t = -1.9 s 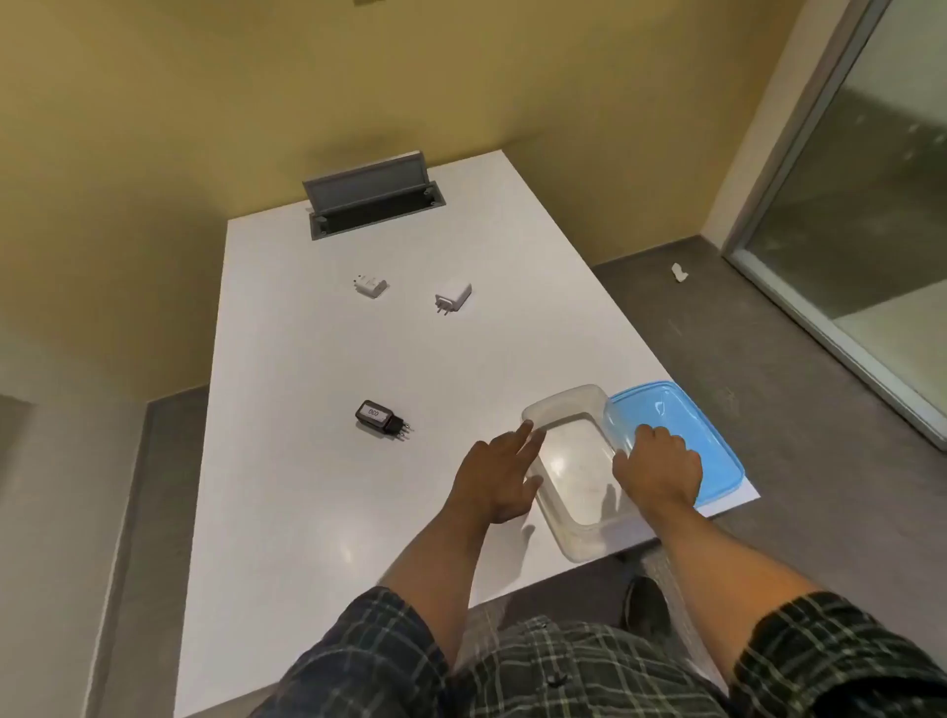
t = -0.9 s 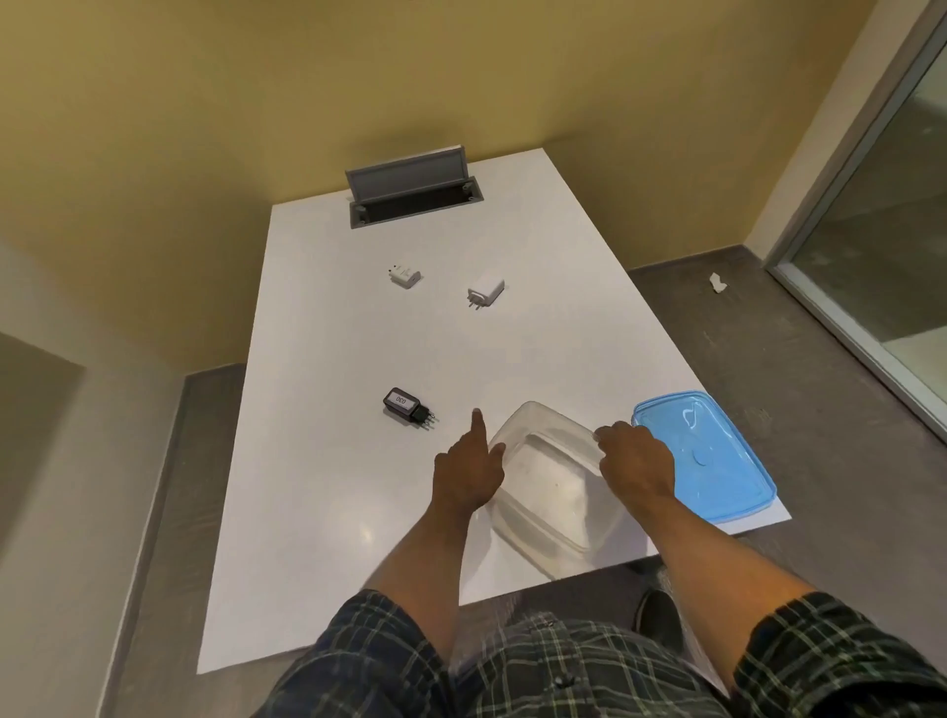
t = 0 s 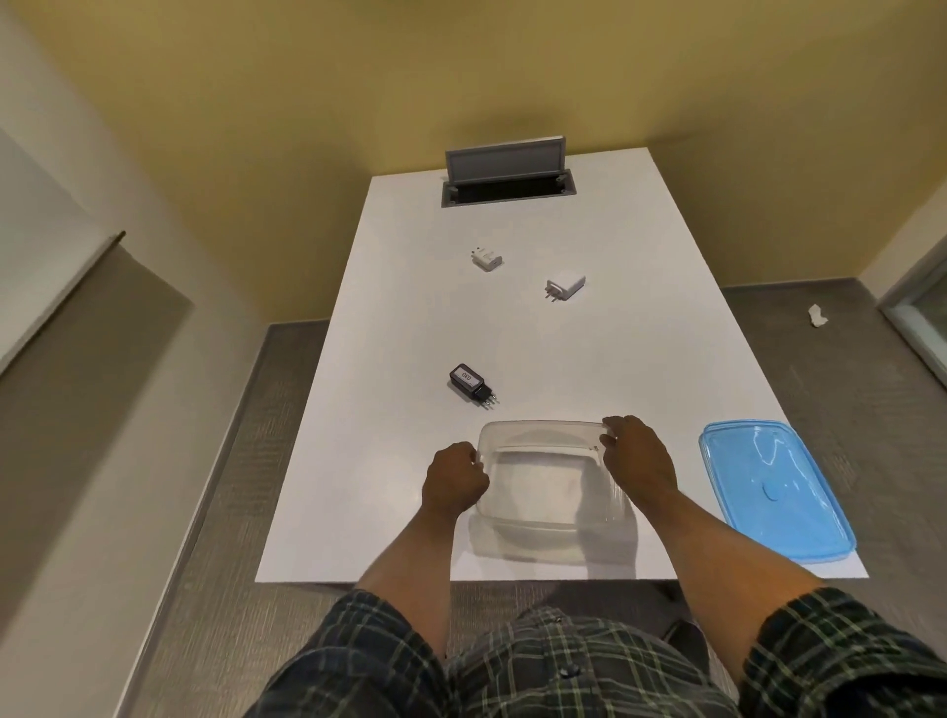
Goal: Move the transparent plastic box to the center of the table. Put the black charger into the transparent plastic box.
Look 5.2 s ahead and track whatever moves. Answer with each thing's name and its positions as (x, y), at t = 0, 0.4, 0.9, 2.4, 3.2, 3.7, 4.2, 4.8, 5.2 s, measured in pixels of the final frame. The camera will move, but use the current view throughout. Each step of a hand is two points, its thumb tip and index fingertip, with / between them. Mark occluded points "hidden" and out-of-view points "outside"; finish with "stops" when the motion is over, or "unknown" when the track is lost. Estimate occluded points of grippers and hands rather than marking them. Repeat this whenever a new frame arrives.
black charger: (471, 383) (471, 383) (471, 383) (463, 377) (464, 376) (497, 400) (512, 472) (506, 502) (508, 509)
left hand: (473, 469)/(474, 472) (477, 475)/(483, 451) (479, 472)/(473, 443) (451, 444)/(427, 411) (450, 441)/(428, 411) (437, 456)/(427, 427) (450, 502)/(432, 467) stops
right hand: (615, 440)/(608, 429) (620, 446)/(605, 422) (615, 451)/(600, 421) (464, 378)/(477, 375) (465, 387)/(467, 369) (501, 414)/(492, 390) (529, 473)/(507, 463) (517, 487)/(503, 496) (511, 489)/(509, 497)

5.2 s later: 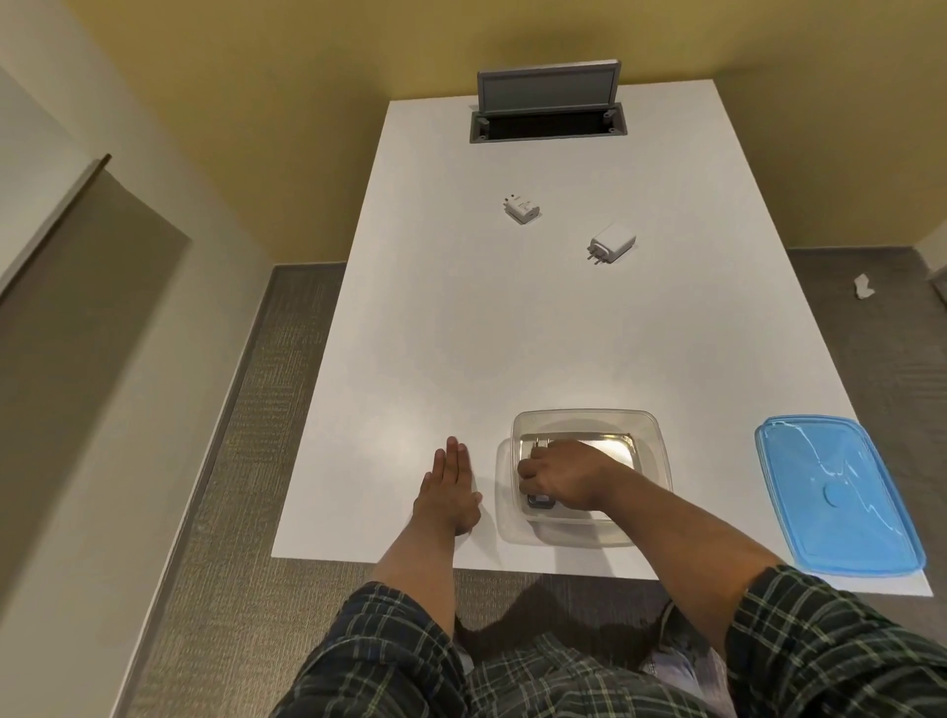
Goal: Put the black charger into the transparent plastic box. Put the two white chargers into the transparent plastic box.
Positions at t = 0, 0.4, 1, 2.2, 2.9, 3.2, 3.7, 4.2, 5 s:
white charger: (521, 209) (521, 209) (521, 209) (521, 209) (521, 209) (521, 209) (514, 201) (522, 218) (576, 286)
left hand: (476, 493)/(459, 450) (477, 493)/(460, 449) (475, 493)/(459, 448) (500, 366)/(485, 337) (505, 323)/(490, 300) (506, 306)/(492, 282) (509, 296)/(492, 272) (507, 299)/(492, 273) (496, 333)/(487, 309)
right hand: (549, 479)/(546, 487) (562, 477)/(533, 458) (554, 461)/(546, 452) (541, 328)/(557, 293) (534, 297)/(539, 257) (522, 280)/(529, 233) (513, 267)/(508, 204) (513, 270)/(518, 236) (568, 297)/(556, 282)

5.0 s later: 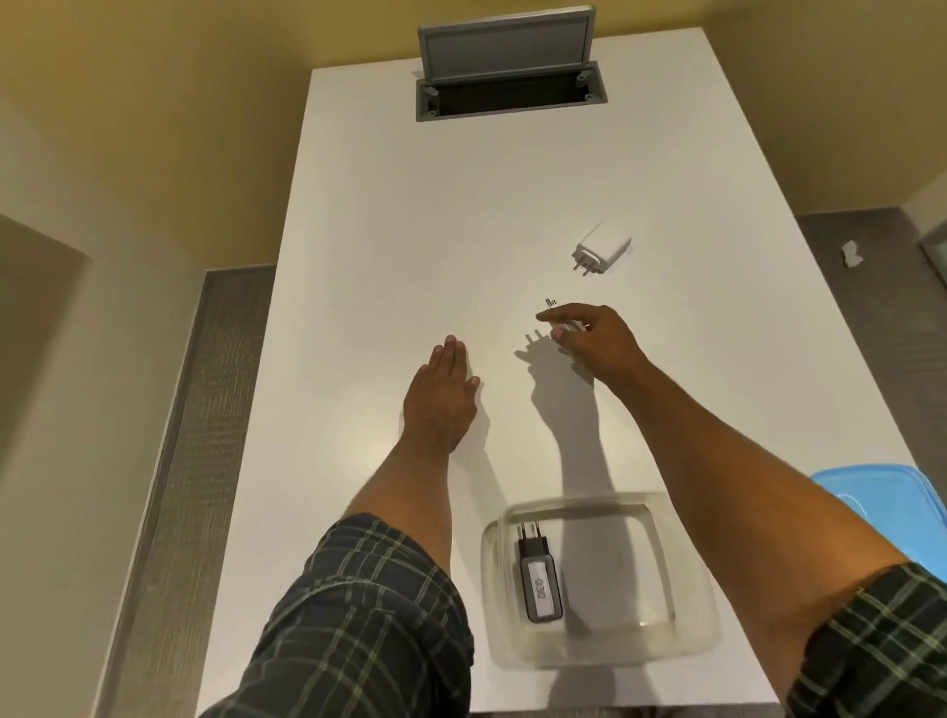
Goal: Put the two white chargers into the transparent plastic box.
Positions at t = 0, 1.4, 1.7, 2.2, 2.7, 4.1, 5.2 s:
white charger: (565, 318) (586, 566) (582, 564) (574, 562) (573, 575) stops
left hand: (468, 381)/(454, 348) (485, 598)/(430, 524) (487, 598)/(430, 523) (485, 599)/(429, 524) (487, 601)/(430, 523) (479, 474)/(475, 421) (508, 380)/(493, 344)
right hand: (559, 339)/(541, 318) (583, 617)/(579, 552) (580, 599)/(592, 545) (571, 590)/(589, 557) (587, 561)/(597, 566) (629, 419)/(630, 388) (611, 272)/(599, 229)

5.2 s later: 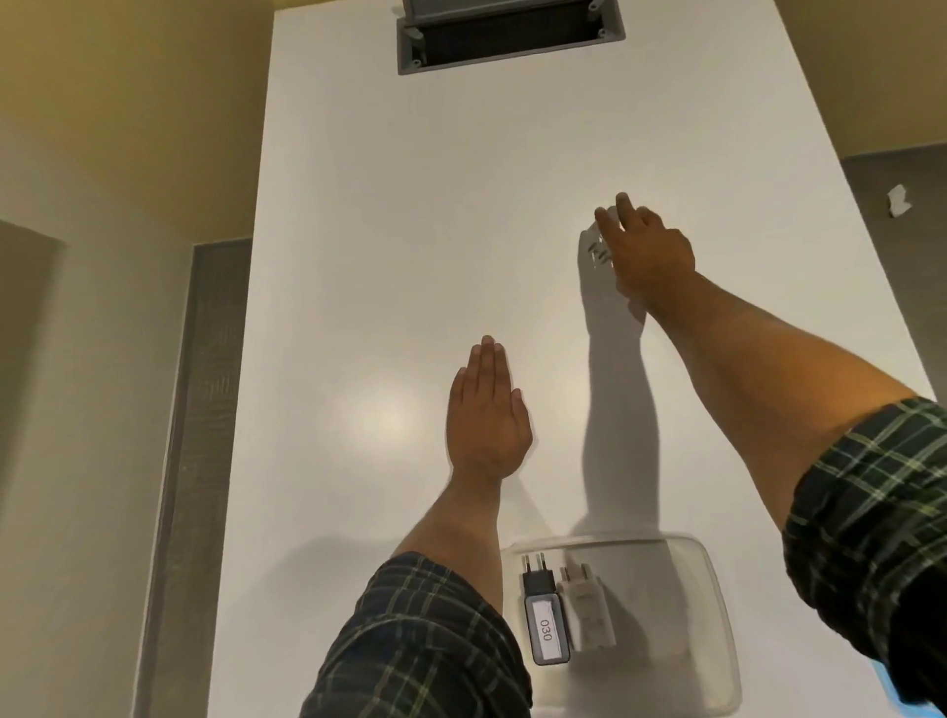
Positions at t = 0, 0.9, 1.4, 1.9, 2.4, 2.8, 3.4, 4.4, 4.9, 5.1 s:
white charger: (610, 241) (623, 262) (652, 321) (638, 390) (603, 520) (630, 623) (634, 621) (632, 612) (647, 612) (647, 612)
left hand: (509, 393)/(491, 351) (507, 393)/(491, 350) (507, 392)/(490, 351) (467, 483)/(444, 440) (466, 583)/(442, 530) (477, 605)/(451, 546) (482, 621)/(453, 555) (488, 618)/(452, 555) (471, 609)/(454, 557) (476, 575)/(467, 547)
right hand: (626, 264)/(612, 212) (636, 273)/(630, 260) (662, 347)/(671, 328) (633, 398)/(639, 343) (600, 522)/(574, 462) (606, 611)/(575, 554) (604, 613)/(596, 561) (618, 588)/(625, 560) (635, 602)/(646, 603) (660, 582)/(684, 606)

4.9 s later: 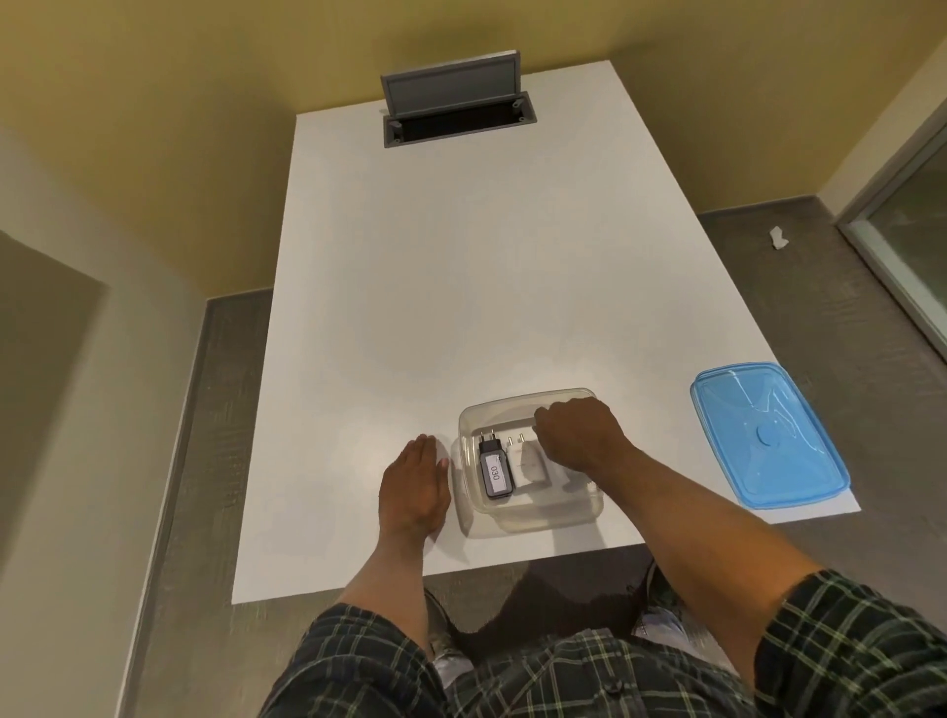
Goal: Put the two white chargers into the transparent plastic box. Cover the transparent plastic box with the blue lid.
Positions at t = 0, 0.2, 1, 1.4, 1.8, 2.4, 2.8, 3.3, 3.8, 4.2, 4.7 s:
blue plastic lid: (768, 435) (768, 435) (768, 435) (768, 435) (749, 431) (734, 409) (645, 346) (573, 310) (533, 397) (535, 436) (534, 443)
left hand: (441, 459)/(428, 435) (441, 418)/(436, 410) (664, 423)/(665, 406) (694, 446)/(696, 424) (685, 453)/(720, 414) (676, 420)/(699, 395) (618, 329)/(627, 323) (553, 266)/(519, 272) (487, 348)/(468, 361) (480, 396)/(466, 412) (477, 404)/(470, 409)
right hand: (552, 434)/(559, 434) (561, 404)/(574, 410) (742, 412)/(751, 397) (724, 440)/(755, 437) (722, 470)/(737, 465) (728, 447)/(739, 447) (694, 373)/(703, 369) (637, 284)/(662, 284) (580, 344)/(602, 338) (567, 380)/(590, 376) (574, 389)/(589, 384)

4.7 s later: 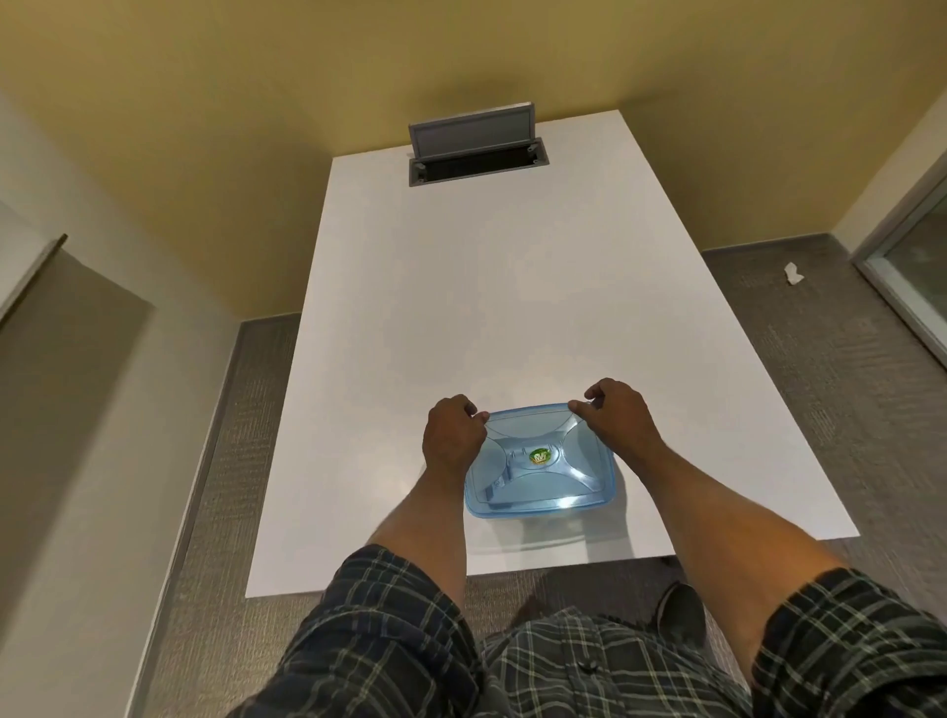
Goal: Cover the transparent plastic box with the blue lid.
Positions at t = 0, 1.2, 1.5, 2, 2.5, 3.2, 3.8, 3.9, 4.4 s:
left hand: (483, 415)/(476, 420) (505, 519)/(483, 404) (491, 517)/(482, 408) (486, 515)/(483, 407) (484, 513)/(482, 407) (472, 516)/(480, 418) (471, 514)/(481, 408) (471, 515)/(481, 407) (472, 417)/(467, 434)
right hand: (574, 404)/(590, 400) (580, 404)/(593, 409) (578, 405)/(591, 417) (581, 407)/(605, 422) (582, 410)/(605, 426) (582, 504)/(569, 401) (585, 510)/(567, 394) (584, 506)/(566, 393) (577, 492)/(565, 394)

